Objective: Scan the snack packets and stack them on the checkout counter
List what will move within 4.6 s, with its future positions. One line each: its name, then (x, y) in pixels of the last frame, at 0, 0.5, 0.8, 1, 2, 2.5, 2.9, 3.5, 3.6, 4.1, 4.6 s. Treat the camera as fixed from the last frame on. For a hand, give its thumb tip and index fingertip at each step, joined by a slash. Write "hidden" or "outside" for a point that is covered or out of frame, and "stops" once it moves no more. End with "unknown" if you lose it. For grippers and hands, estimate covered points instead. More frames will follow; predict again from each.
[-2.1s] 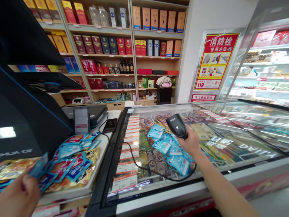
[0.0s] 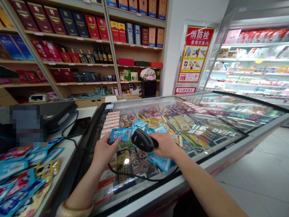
black barcode scanner: (143, 140) (148, 134) (182, 108) (189, 107) (163, 109) (153, 120) (153, 121) (141, 136) (139, 138) (137, 143) (137, 142)
light blue snack packet: (121, 135) (120, 135) (134, 123) (142, 121) hidden hidden hidden hidden hidden hidden hidden
left hand: (121, 138)/(119, 136) (120, 137)/(119, 135) (134, 125)/(133, 124) (141, 123)/(141, 122) (28, 173)/(26, 162) unknown
right hand: (152, 149)/(148, 141) (156, 142)/(152, 134) (182, 118)/(182, 115) (188, 115)/(189, 114) (165, 118)/(166, 114) (156, 128)/(156, 122) (156, 129)/(155, 123) (150, 143)/(144, 136) (149, 146)/(142, 138) (147, 149)/(141, 143) (147, 149)/(142, 143)

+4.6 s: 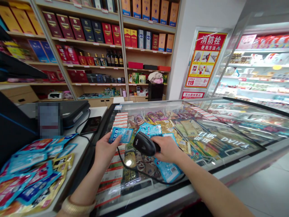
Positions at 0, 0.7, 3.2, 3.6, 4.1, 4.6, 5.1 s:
black barcode scanner: (144, 145) (152, 135) (159, 128) (153, 133) (145, 143) stops
gold foil snack packet: hidden hidden hidden (114, 133) (122, 133) stops
right hand: (155, 152)/(149, 146) (160, 143)/(156, 135) (162, 136)/(160, 129) (159, 141)/(156, 134) (154, 151)/(147, 143) stops

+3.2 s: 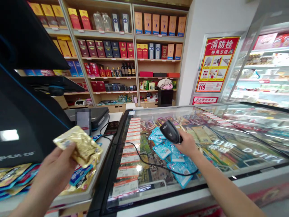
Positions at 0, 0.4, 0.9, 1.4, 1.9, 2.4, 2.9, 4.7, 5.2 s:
black barcode scanner: (170, 131) (165, 136) (158, 145) (157, 144) (158, 144) (180, 123) (212, 117) (166, 137) (161, 140)
gold foil snack packet: hidden (131, 135) (138, 135) (139, 135) (139, 135) (138, 131) (160, 128) hidden hidden
right hand: (174, 139)/(172, 132) (171, 144)/(167, 137) (166, 153)/(160, 145) (165, 153)/(162, 146) (166, 153)/(162, 147) (184, 133)/(182, 129) (210, 124)/(211, 124) (170, 143)/(167, 136) (169, 146)/(164, 139)

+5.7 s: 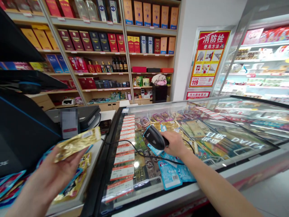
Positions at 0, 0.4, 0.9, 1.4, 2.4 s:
gold foil snack packet: (78, 144) (128, 133) (132, 132) stops
left hand: (62, 144)/(73, 141) (129, 136)/(124, 132) (134, 138)/(126, 136) stops
right hand: (162, 143)/(158, 136) (161, 146)/(156, 138) (160, 148)/(155, 142) (159, 147)/(158, 144) (160, 147)/(157, 142)

